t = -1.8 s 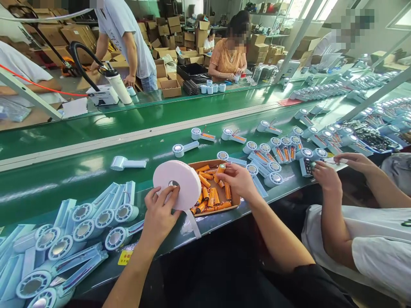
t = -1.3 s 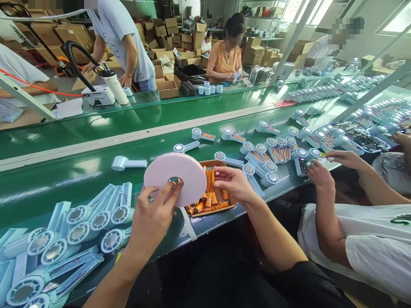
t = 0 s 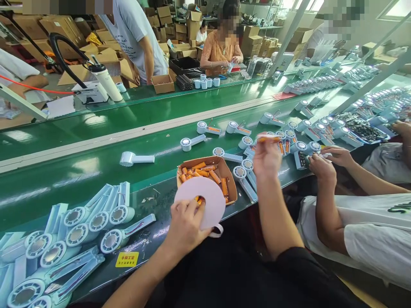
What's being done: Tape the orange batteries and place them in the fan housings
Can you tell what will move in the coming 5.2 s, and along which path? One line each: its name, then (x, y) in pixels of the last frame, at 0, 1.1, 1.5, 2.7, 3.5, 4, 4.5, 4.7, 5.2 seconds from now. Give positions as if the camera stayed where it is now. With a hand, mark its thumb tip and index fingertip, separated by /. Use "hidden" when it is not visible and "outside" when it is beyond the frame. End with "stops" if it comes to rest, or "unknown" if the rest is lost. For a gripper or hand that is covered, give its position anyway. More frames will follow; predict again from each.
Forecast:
white tape roll: (200, 203) (189, 184) stops
orange battery: (268, 139) (280, 152) (341, 139) (255, 196) (243, 194) (253, 144) (207, 129) (200, 133) (201, 135)
light blue fan housing: (192, 142) (192, 142) (192, 142) (192, 142) (192, 142) (217, 133) (197, 145) (199, 143) (200, 141)
left hand: (206, 220)/(201, 196) (218, 123)/(210, 128) (265, 187)/(266, 184) (225, 207)/(226, 212) (228, 217)/(235, 219) (220, 140)/(219, 136) (196, 145)/(197, 145) (198, 141)/(199, 141) (205, 137)/(203, 138)
right hand: (257, 141)/(255, 142) (277, 174)/(280, 172) (265, 190)/(269, 179) (230, 199)/(234, 181) (233, 192)/(236, 177) (249, 156)/(250, 151) (208, 141)/(208, 135) (204, 142)/(202, 137) (207, 144)/(205, 139)

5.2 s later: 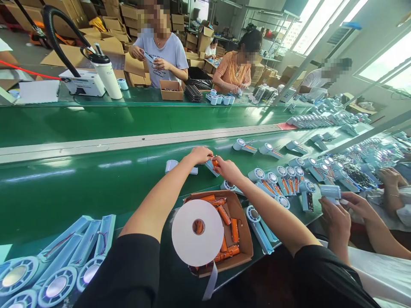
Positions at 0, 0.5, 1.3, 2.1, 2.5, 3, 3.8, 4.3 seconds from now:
white tape roll: (198, 230) (198, 230) (177, 243) (171, 242) (189, 251) (191, 252) (215, 241) (213, 241)
orange battery: (215, 163) (215, 166) (256, 170) stops
orange battery: hidden hidden hidden (225, 245) (254, 254) (237, 247) (301, 196) (294, 223)
light blue fan housing: (209, 164) (211, 164) (250, 169) stops
light blue fan housing: (180, 168) (180, 168) (180, 168) (180, 168) (180, 168) (180, 168) (180, 168) (211, 170)
left hand: (214, 160)/(210, 159) (216, 160)/(213, 158) (174, 269)/(173, 243) (167, 265)/(171, 245) (178, 273)/(190, 253) (172, 269)/(199, 250) (220, 240)/(216, 220) (205, 176)/(207, 169)
right hand: (215, 168)/(213, 161) (211, 169)/(211, 166) (217, 293)/(211, 278) (228, 251)/(226, 245) (257, 271)/(266, 266) (236, 269)/(230, 241) (303, 200)/(307, 188) (289, 230)/(293, 209)

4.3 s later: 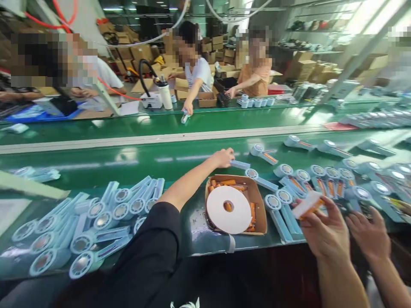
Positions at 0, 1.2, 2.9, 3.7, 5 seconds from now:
orange battery: (309, 205) (224, 166) hidden (234, 162) (251, 158)
light blue fan housing: (235, 162) (219, 165) (229, 165) (228, 160) (245, 158)
left hand: (229, 166)/(231, 161) (222, 162)/(219, 159) unknown
right hand: (300, 208)/(311, 195) (224, 168)/(222, 164) (230, 170)/(232, 170) (233, 162)/(232, 163) (285, 230)/(275, 240)

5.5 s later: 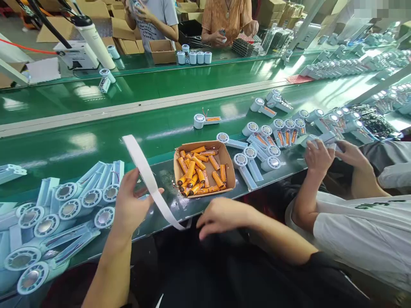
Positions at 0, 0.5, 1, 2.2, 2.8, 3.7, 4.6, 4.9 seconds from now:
white tape roll: (141, 167) (173, 177) (181, 182) (200, 168) stops
orange battery: hidden (220, 166) (219, 168) (228, 165) (221, 174) (224, 176) (200, 124) (187, 127)
light blue fan housing: (107, 217) (107, 217) (107, 217) (107, 217) (107, 217) (107, 217) (176, 130) (180, 134)
left hand: (161, 187)/(149, 168) (173, 199)/(174, 182) (174, 203)/(184, 184) (210, 186)/(209, 170) (201, 179)/(205, 181) (219, 206)/(221, 200) (171, 140)/(174, 142) (182, 134)/(181, 137)
right hand: (197, 224)/(200, 225) (216, 167)/(215, 157) (220, 171)/(228, 171) (222, 167)/(229, 158) (217, 178)/(219, 167) (226, 178)/(226, 170) (199, 128)/(205, 116) (188, 131)/(186, 125)

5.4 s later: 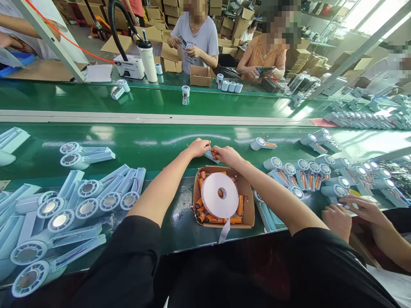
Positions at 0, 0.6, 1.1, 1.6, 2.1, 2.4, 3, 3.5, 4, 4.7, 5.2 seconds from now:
white tape roll: (220, 195) (220, 195) (214, 177) (159, 184) (188, 201) (195, 205) (195, 198) (219, 195) stops
orange battery: (213, 153) (219, 155) (231, 157) (249, 159) stops
orange battery: hidden hidden hidden (230, 188) (258, 209) (260, 220) (252, 212) (305, 183) (310, 218) (218, 150) (213, 154)
light blue fan housing: (209, 154) (212, 150) (243, 156) stops
light blue fan housing: (133, 192) (133, 192) (133, 192) (133, 192) (133, 192) (133, 192) (133, 192) (133, 192) (151, 185) (200, 153) (206, 153)
left hand: (211, 148)/(208, 150) (217, 143)/(214, 142) (207, 204)/(216, 184) (168, 205)/(158, 186) (175, 221)/(189, 206) (179, 225)/(197, 209) (191, 216)/(204, 203) (213, 234)/(218, 200) (156, 192)/(153, 185) (204, 153)/(202, 152) (210, 151)/(208, 148)
right hand: (215, 156)/(211, 152) (219, 152)/(215, 152) (251, 219)/(241, 208) (224, 194)/(225, 190) (248, 199)/(247, 187) (243, 204)/(242, 195) (228, 206)/(227, 187) (300, 177)/(309, 174) (297, 214)/(318, 209) (215, 153)/(214, 144) (212, 159)/(209, 153)

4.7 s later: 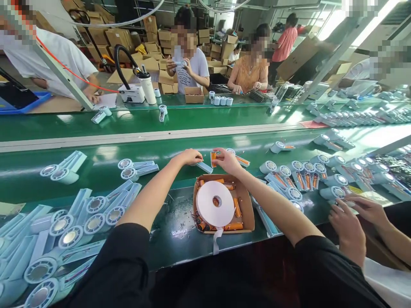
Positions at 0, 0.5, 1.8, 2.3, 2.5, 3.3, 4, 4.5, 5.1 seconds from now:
white tape roll: (216, 203) (216, 203) (216, 203) (216, 203) (217, 204) (177, 194) (196, 208) (197, 208) (212, 202)
orange battery: (213, 158) (209, 163) (217, 154) (223, 152) (241, 158) stops
orange battery: hidden hidden hidden hidden hidden (237, 204) (237, 210) (235, 201) (296, 174)
light blue fan housing: (199, 163) (204, 163) (212, 155) (218, 155) (235, 160) stops
left hand: (203, 163)/(201, 163) (208, 161)/(206, 158) (213, 154)/(207, 154) (220, 152)/(215, 152) (222, 207)/(230, 188) (180, 215)/(179, 197) (182, 225)/(201, 213) (200, 226)/(204, 210) (214, 233)/(215, 204)
right hand: (213, 162)/(211, 154) (211, 168)/(208, 163) (249, 196)/(242, 197) (241, 200)/(235, 202) (265, 216)/(259, 217) (231, 204)/(236, 203) (229, 217)/(227, 200) (233, 206)/(239, 195) (289, 177)/(295, 175)

